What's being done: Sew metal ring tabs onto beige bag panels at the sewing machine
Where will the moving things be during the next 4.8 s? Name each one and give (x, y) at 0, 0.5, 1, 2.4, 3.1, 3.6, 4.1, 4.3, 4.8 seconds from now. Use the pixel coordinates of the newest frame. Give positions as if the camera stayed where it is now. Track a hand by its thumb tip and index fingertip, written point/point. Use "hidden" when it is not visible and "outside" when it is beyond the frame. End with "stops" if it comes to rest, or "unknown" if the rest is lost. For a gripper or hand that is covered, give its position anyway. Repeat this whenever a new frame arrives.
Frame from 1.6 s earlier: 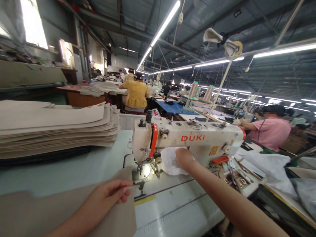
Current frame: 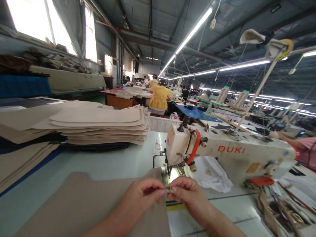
beige bag panel: (101, 208) (101, 208) (101, 208) (101, 208) (101, 208) (101, 208) (101, 208) (101, 208) (92, 222)
small beige fabric tab: (167, 191) (160, 190) (157, 190) (160, 188) (159, 188) (160, 189) (159, 191) (159, 191) (164, 188)
gold metal ring: (170, 191) (163, 190) (161, 189) (162, 188) (162, 188) (163, 189) (161, 191) (161, 191) (159, 188)
left hand: (163, 193)/(164, 195) (163, 189)/(159, 192) (164, 189)/(157, 189) (162, 191)/(160, 191) (160, 191)/(159, 192) (158, 194)/(160, 192) (157, 194)/(158, 196) (158, 194)/(158, 197) (156, 206)/(157, 182)
right hand: (171, 191)/(169, 189) (164, 192)/(165, 189) (161, 189)/(163, 188) (164, 191)/(163, 194) (165, 190)/(162, 195) (166, 193)/(164, 197) (165, 192)/(161, 197) (166, 193)/(163, 199) (168, 190)/(166, 193)

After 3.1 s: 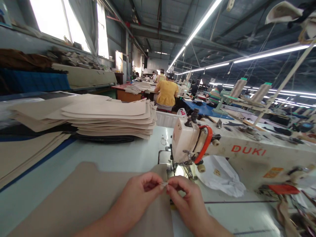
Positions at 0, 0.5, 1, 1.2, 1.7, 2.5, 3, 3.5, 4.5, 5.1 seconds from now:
beige bag panel: (104, 202) (104, 202) (104, 202) (104, 202) (97, 215) (91, 223) (96, 219) (100, 216) (102, 214) (105, 210)
left hand: (164, 189)/(163, 190) (161, 191)/(164, 190) (161, 191)/(162, 193) (161, 191)/(162, 194) (160, 203)/(162, 178) (161, 188)/(165, 191) (162, 185)/(164, 194) (161, 184)/(164, 192) (164, 185)/(166, 192) (165, 184)/(166, 191)
right hand: (169, 188)/(166, 192) (170, 191)/(168, 196) (169, 190)/(165, 195) (170, 191)/(167, 197) (173, 188)/(170, 191) (170, 187)/(169, 191) (170, 185)/(170, 191) (172, 190)/(168, 193) (169, 213)/(167, 210) (169, 213)/(167, 212)

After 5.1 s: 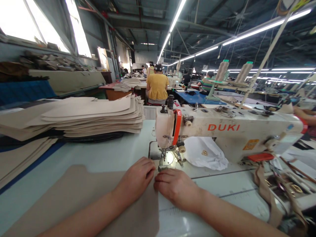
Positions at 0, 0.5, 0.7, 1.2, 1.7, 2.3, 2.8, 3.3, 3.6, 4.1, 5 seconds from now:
beige bag panel: (95, 199) (95, 199) (95, 199) (95, 199) (96, 198) (94, 200) (93, 202) (95, 201) (109, 189) (114, 179) (114, 181)
left hand: (153, 169)/(155, 174) (153, 169)/(155, 174) (153, 170)/(155, 175) (153, 169)/(156, 174) (154, 170)/(155, 176) (153, 171)/(155, 177) (153, 170)/(155, 176) (153, 173)/(158, 176) (160, 168)/(165, 170) (162, 161)/(166, 164) (163, 160)/(165, 163)
right hand: (157, 191)/(157, 191) (157, 189)/(156, 192) (157, 190)/(155, 191) (156, 190)/(155, 192) (157, 186)/(154, 186) (156, 185)/(156, 183) (156, 185)/(156, 185) (157, 184)/(159, 183) (163, 178)/(166, 178) (166, 170)/(165, 169) (166, 173)/(164, 170)

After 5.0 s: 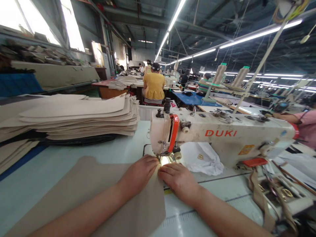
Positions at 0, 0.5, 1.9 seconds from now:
beige bag panel: (103, 191) (102, 191) (104, 184)

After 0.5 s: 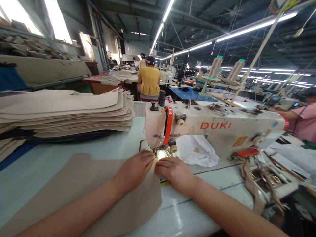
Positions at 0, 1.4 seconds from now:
beige bag panel: (96, 187) (99, 181)

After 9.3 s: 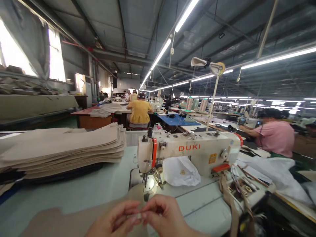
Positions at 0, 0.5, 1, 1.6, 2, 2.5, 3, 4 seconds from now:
small beige fabric tab: (138, 216) (138, 206) (137, 198) (139, 194) (139, 197) (141, 199) (139, 199) (144, 199)
gold metal ring: hidden hidden hidden (182, 172) (162, 185) (147, 198) (142, 199) (141, 199)
right hand: (138, 220)/(139, 219) (181, 181)/(175, 181) (184, 173)/(183, 175) (181, 170)/(178, 171) (165, 185)/(166, 184) (148, 193)/(149, 195) (146, 196)/(145, 198) (143, 199)/(144, 198)

